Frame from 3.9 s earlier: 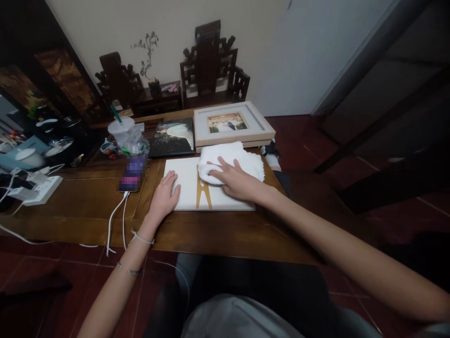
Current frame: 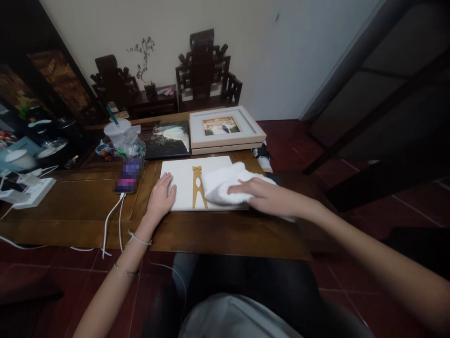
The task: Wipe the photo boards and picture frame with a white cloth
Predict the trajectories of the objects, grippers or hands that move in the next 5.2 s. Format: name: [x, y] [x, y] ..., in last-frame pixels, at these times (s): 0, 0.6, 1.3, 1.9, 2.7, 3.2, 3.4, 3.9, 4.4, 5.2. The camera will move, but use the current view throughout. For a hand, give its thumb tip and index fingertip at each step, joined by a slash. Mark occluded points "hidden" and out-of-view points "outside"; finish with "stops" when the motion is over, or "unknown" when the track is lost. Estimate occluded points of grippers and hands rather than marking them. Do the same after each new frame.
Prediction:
white cloth: [233, 186] [231, 170] [227, 163] [240, 201] [232, 200] [211, 167] [211, 182] [207, 176] [205, 191] [187, 177]
left hand: [174, 186]/[175, 177] [174, 186]/[175, 178] [174, 186]/[175, 178] [175, 186]/[176, 178] [175, 186]/[175, 175] [173, 185]/[176, 174] [173, 186]/[175, 175] [172, 185]/[175, 174] [171, 185]/[174, 174] [155, 171]/[161, 165]
right hand: [250, 201]/[228, 204] [237, 191]/[216, 189] [231, 172]/[219, 173] [265, 222]/[241, 223] [250, 228]/[218, 226] [204, 182]/[187, 174] [208, 203]/[188, 196] [212, 193]/[189, 194] [197, 211]/[184, 208] [179, 199]/[167, 196]

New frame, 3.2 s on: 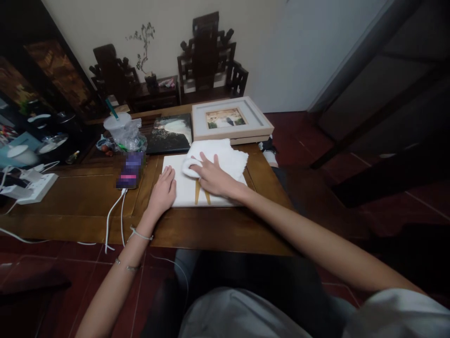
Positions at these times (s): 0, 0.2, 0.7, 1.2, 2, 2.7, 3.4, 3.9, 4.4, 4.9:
white cloth: [214, 161] [213, 177] [210, 171] [208, 186] [189, 172] [203, 156] [228, 154] [239, 195] [232, 161] [232, 191]
left hand: [174, 181]/[177, 169] [174, 181]/[176, 170] [173, 181]/[177, 169] [173, 180]/[176, 169] [156, 166]/[162, 160] [176, 179]/[178, 171] [177, 182]/[179, 173] stops
right hand: [207, 178]/[189, 169] [211, 199]/[190, 192] [215, 188]/[191, 190] [199, 207]/[186, 204] [181, 195]/[169, 191] [197, 165]/[186, 169] [225, 159]/[213, 160] [261, 216]/[242, 224] [224, 177]/[205, 172] [249, 212]/[218, 212]

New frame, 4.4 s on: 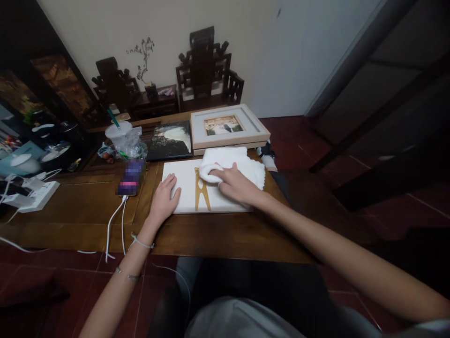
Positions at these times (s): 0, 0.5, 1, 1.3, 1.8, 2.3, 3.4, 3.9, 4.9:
white cloth: [231, 167] [232, 198] [229, 169] [234, 187] [224, 174] [226, 186] [224, 179] [216, 174] [206, 172]
right hand: [223, 183]/[205, 178] [249, 218]/[219, 218] [235, 192]/[208, 187] [262, 213]/[223, 203] [230, 196]/[205, 190] [243, 210]/[210, 205] [229, 201]/[205, 192] [219, 194]/[195, 186] [204, 188]/[185, 180]

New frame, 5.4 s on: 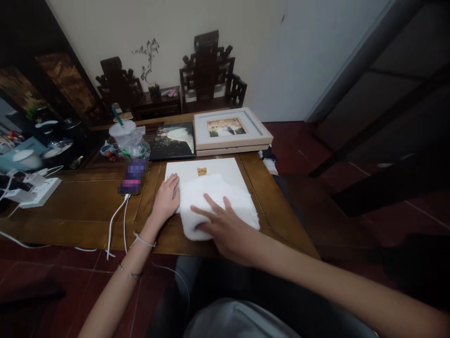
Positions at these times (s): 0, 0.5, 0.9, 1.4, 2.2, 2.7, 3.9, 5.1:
white cloth: [215, 206] [205, 171] [196, 194] [199, 168] [232, 165] [235, 175] [214, 173] [216, 208]
left hand: [178, 188]/[182, 178] [177, 184]/[180, 175] [162, 175]/[169, 167] [178, 185]/[180, 175] stops
right hand: [223, 237]/[194, 230] [202, 189]/[184, 181] [195, 216]/[178, 217] [203, 180]/[187, 182] [237, 179]/[216, 173] [248, 193]/[222, 192] [210, 195]/[190, 188] [225, 238]/[195, 234]

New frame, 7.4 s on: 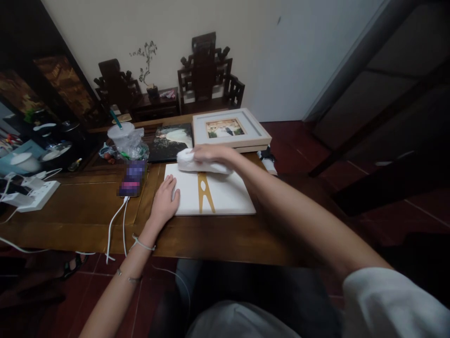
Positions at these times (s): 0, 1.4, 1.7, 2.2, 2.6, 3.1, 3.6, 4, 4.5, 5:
white cloth: [201, 161] [226, 207] [217, 173] [206, 191] [228, 175] [222, 203] [214, 174] [216, 184] [219, 190] [214, 176]
right hand: [199, 162]/[195, 164] [235, 238]/[206, 233] [217, 193]/[196, 188] [211, 217]/[188, 216] [235, 198]/[211, 194] [231, 236]/[205, 234] [222, 195]/[198, 194] [215, 210]/[194, 203] [229, 213]/[202, 209] [216, 200]/[195, 193]

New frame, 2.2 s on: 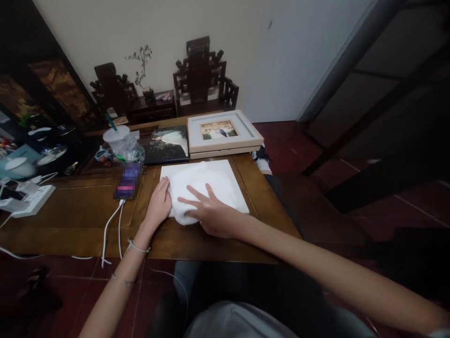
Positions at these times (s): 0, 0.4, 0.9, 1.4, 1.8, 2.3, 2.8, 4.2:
white cloth: [200, 192] [221, 177] [215, 204] [207, 176] [209, 185] [212, 191] [208, 177] [224, 207]
right hand: [204, 218]/[182, 218] [228, 199]/[205, 196] [224, 236]/[199, 235] [215, 196]/[192, 195] [209, 211]/[189, 205] [222, 214]/[196, 210] [210, 201]/[189, 195] [232, 240]/[204, 233]

